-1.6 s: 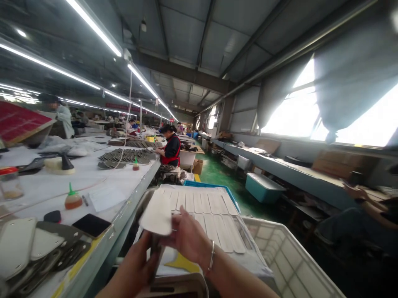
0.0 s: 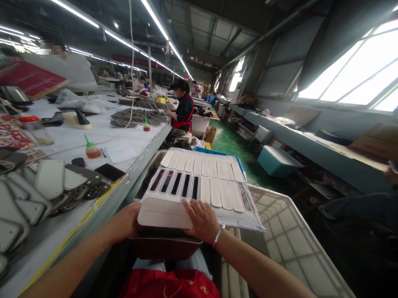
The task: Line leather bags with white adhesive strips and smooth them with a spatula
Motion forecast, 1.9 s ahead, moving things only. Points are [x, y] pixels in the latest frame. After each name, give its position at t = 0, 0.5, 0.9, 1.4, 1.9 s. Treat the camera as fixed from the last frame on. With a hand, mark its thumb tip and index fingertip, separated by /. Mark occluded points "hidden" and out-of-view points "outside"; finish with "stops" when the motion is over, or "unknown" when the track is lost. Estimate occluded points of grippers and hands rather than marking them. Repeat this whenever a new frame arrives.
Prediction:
grey bag liner with white base strip: [165, 217] [157, 226] [158, 230] [146, 226] [165, 229]
dark red leather bag: [165, 247] [161, 246] [157, 248] [152, 233] [169, 242]
left hand: [144, 222]/[153, 214] [137, 218]/[136, 206] [142, 223]/[141, 207] [160, 242]/[167, 222] [172, 256]/[183, 225]
right hand: [182, 230]/[184, 200] [178, 238]/[171, 210] [177, 244]/[169, 222] [171, 248]/[170, 224] [200, 227]/[197, 223]

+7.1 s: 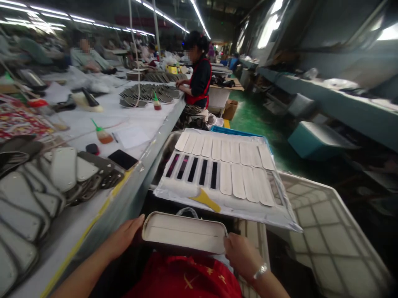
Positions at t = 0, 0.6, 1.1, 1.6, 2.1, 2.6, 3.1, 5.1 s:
dark red leather bag: [183, 248] [183, 249] [183, 252] [181, 251] [179, 250] [181, 250] [182, 248] [194, 255]

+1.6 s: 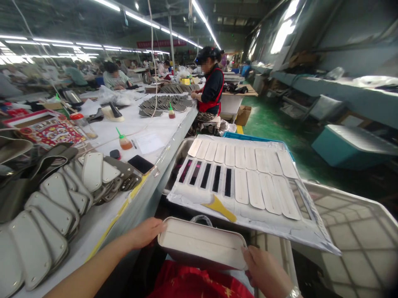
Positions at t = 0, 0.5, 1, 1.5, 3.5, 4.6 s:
grey bag liner with white base strip: [202, 243] [200, 242] [201, 242] [201, 241] [207, 246] [185, 237]
dark red leather bag: [199, 261] [197, 259] [199, 259] [200, 258] [213, 268] [195, 254]
left hand: [169, 224]/[161, 236] [163, 219]/[160, 237] [159, 225]/[161, 235] [165, 225]/[160, 236] unknown
right hand: [243, 246]/[247, 266] [242, 245]/[245, 265] [241, 246]/[246, 265] [245, 250]/[245, 264] [249, 254]/[251, 273] [238, 250]/[247, 259]

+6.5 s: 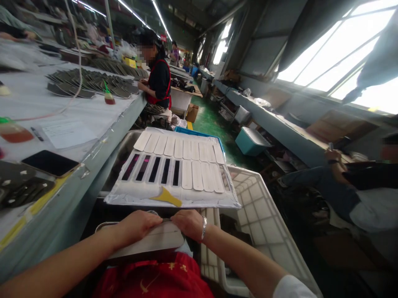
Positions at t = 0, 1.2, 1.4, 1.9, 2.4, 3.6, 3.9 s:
grey bag liner with white base strip: [152, 240] [141, 239] [136, 237] [135, 238] [142, 235] [128, 238] [127, 237]
dark red leather bag: [146, 256] [144, 223] [137, 224] [129, 251] [139, 254] [157, 256] [156, 255]
left hand: [156, 228]/[165, 229] [130, 228]/[146, 224] [121, 228]/[135, 224] [97, 230]/[112, 228] [111, 236]/[125, 228] [155, 243]/[155, 243] [155, 242]/[154, 245]
right hand: [174, 224]/[171, 224] [154, 220]/[148, 218] [143, 221]/[137, 219] [113, 223]/[107, 222] [151, 221]/[144, 216] [174, 241]/[182, 243] [172, 237]/[173, 257]

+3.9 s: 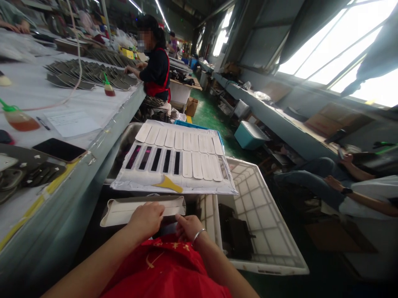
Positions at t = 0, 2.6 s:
grey bag liner with white base strip: [137, 211] [145, 205]
dark red leather bag: [163, 226] [152, 215]
left hand: [161, 215]/[161, 218] [119, 209]/[125, 199]
right hand: [176, 212]/[177, 228] [140, 210]/[132, 223]

